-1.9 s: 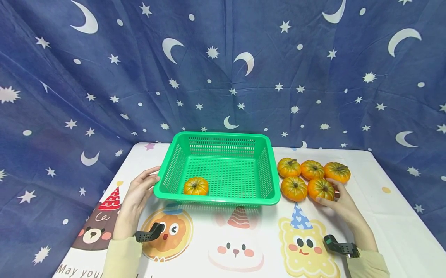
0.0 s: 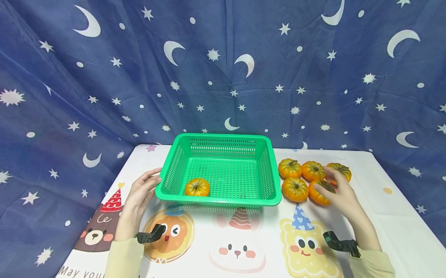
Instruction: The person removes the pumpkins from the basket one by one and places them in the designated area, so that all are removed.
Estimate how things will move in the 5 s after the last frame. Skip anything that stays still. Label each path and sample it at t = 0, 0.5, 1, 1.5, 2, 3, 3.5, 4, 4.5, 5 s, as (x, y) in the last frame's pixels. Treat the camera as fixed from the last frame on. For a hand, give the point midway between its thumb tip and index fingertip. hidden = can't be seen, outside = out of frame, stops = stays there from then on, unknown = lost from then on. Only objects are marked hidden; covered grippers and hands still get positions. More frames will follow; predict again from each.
right hand: (319, 175) (300, 166) (281, 161) (261, 153) (239, 152) (207, 167) (200, 173) (197, 177) (195, 182) (194, 187)

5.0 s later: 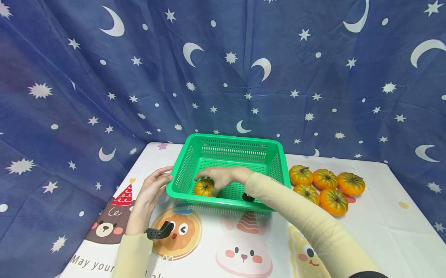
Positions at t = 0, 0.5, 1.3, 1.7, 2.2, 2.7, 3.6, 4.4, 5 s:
small orange pumpkin: (206, 188) (205, 188) (206, 185) (210, 181) (216, 178) (228, 175) (263, 174) (298, 176) (317, 182)
right hand: (204, 187) (205, 189) (205, 186) (208, 182) (215, 180) (226, 176) (259, 175) (294, 177) (313, 183)

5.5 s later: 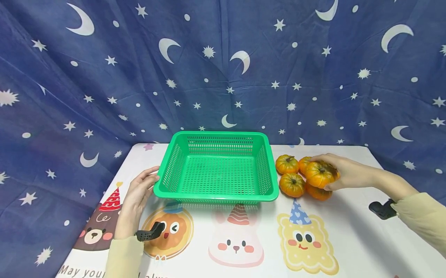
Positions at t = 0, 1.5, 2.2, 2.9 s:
small orange pumpkin: (321, 174) (348, 185) (348, 189) hidden
right hand: (315, 176) (344, 186) (343, 190) unknown

